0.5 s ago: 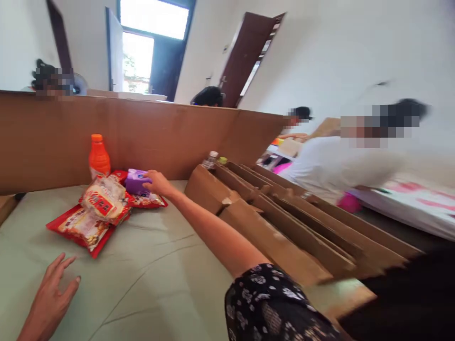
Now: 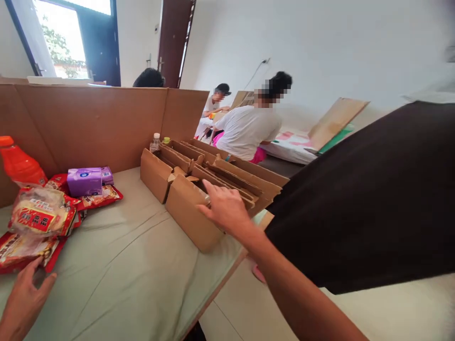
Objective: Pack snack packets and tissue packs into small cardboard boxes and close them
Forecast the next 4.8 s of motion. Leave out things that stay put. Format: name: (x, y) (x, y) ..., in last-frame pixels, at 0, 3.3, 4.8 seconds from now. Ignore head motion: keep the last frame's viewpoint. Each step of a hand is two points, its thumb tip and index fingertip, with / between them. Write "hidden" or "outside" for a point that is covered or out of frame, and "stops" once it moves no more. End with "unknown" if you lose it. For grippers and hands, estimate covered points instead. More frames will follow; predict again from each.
purple tissue pack: (85, 181) hidden (95, 297)
small cardboard box: (193, 212) (61, 316) (97, 290)
left hand: (52, 269)/(43, 258) outside outside/(32, 335)

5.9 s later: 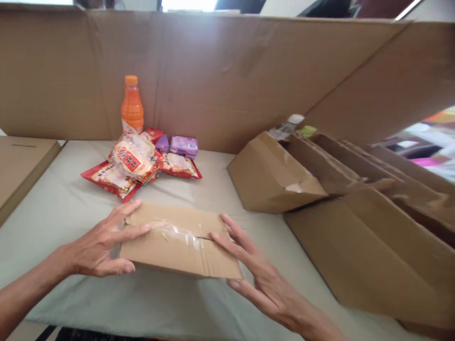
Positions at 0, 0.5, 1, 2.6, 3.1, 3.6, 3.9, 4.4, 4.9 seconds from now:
small cardboard box: (178, 242) (29, 289) outside hidden (4, 133) stops
small cardboard box: (270, 175) (270, 175) (270, 175) (266, 171) (178, 249) (189, 254) (183, 241) (182, 251) (197, 283)
clear and red rice cracker bag: (134, 157) (134, 157) (134, 157) (134, 157) (134, 157) (134, 157) (134, 157) (182, 47) (193, 243)
left hand: (132, 271)/(149, 229) outside/(23, 300) outside unknown
right hand: (226, 278)/(211, 237) (131, 273)/(106, 257) (42, 178)/(19, 171) (278, 166)/(273, 166) (226, 280)/(206, 287) (273, 212)/(253, 215) (147, 148)/(153, 150) (210, 117)/(214, 111) (253, 242)/(282, 269)

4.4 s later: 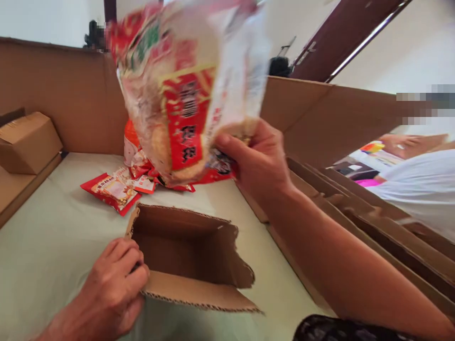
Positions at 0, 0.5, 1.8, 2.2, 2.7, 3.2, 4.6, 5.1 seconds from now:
small cardboard box: (188, 258) (225, 312) (187, 288) (195, 267) (202, 258) (212, 241) (194, 240) (189, 247)
clear and red rice cracker bag: (191, 95) (198, 250) (239, 264) (174, 250) (168, 245) (187, 244) hidden hidden
left hand: (134, 278)/(148, 282) (138, 276)/(148, 284) (135, 285)/(154, 282) (138, 279)/(153, 284) (137, 272)/(154, 272) (145, 265)/(138, 225) (142, 242)/(151, 223) (142, 268)/(158, 242)
right hand: (213, 144)/(214, 139) (250, 245)/(274, 269) (265, 244)/(288, 258) (208, 253)/(208, 262) (189, 254)/(179, 256) (265, 287)/(245, 242) (222, 275)/(206, 234) (231, 272)/(219, 241)

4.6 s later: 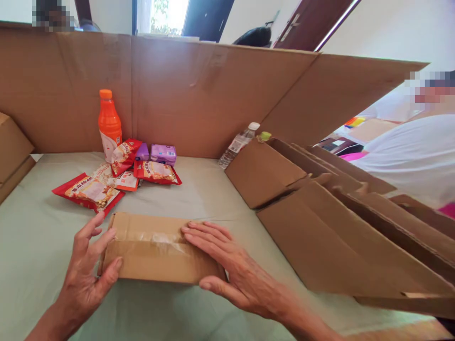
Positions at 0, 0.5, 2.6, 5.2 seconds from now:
small cardboard box: (162, 248) (168, 250) hidden outside
small cardboard box: (341, 242) (341, 242) (306, 266) hidden
red snack packet: (157, 172) (157, 172) (157, 172) (182, 152)
left hand: (113, 253)/(118, 232) (118, 280)/(131, 250) (100, 262)/(95, 230) unknown
right hand: (199, 280)/(181, 236) (213, 270)/(198, 239) (298, 254)/(282, 249) (180, 155)/(177, 158)

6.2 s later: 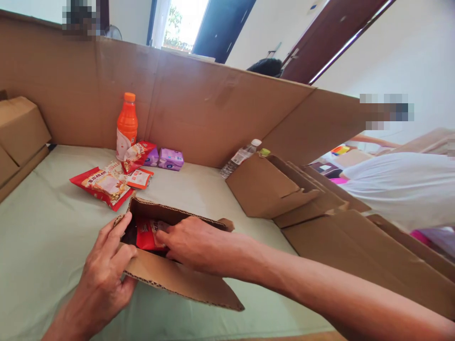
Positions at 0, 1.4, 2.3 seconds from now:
small cardboard box: (178, 256) (179, 233) (87, 274)
left hand: (121, 260)/(136, 260) (137, 228)/(147, 201) (48, 332)/(65, 286)
right hand: (168, 248)/(167, 243) (220, 251)/(207, 213) (149, 261)/(130, 237)

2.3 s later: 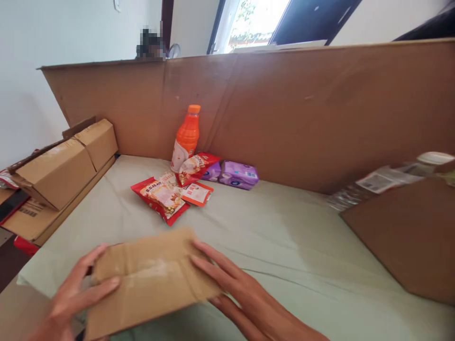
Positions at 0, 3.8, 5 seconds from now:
small cardboard box: (151, 282) (117, 152) (117, 152)
small cardboard box: (405, 237) (224, 294) (213, 263)
red snack packet: (161, 198) (248, 271) (222, 270)
left hand: (110, 315)/(127, 282) (160, 273)/(181, 284) (170, 270)/(176, 235)
right hand: (212, 293)/(191, 256) (283, 258)/(265, 274) (307, 326)/(273, 257)

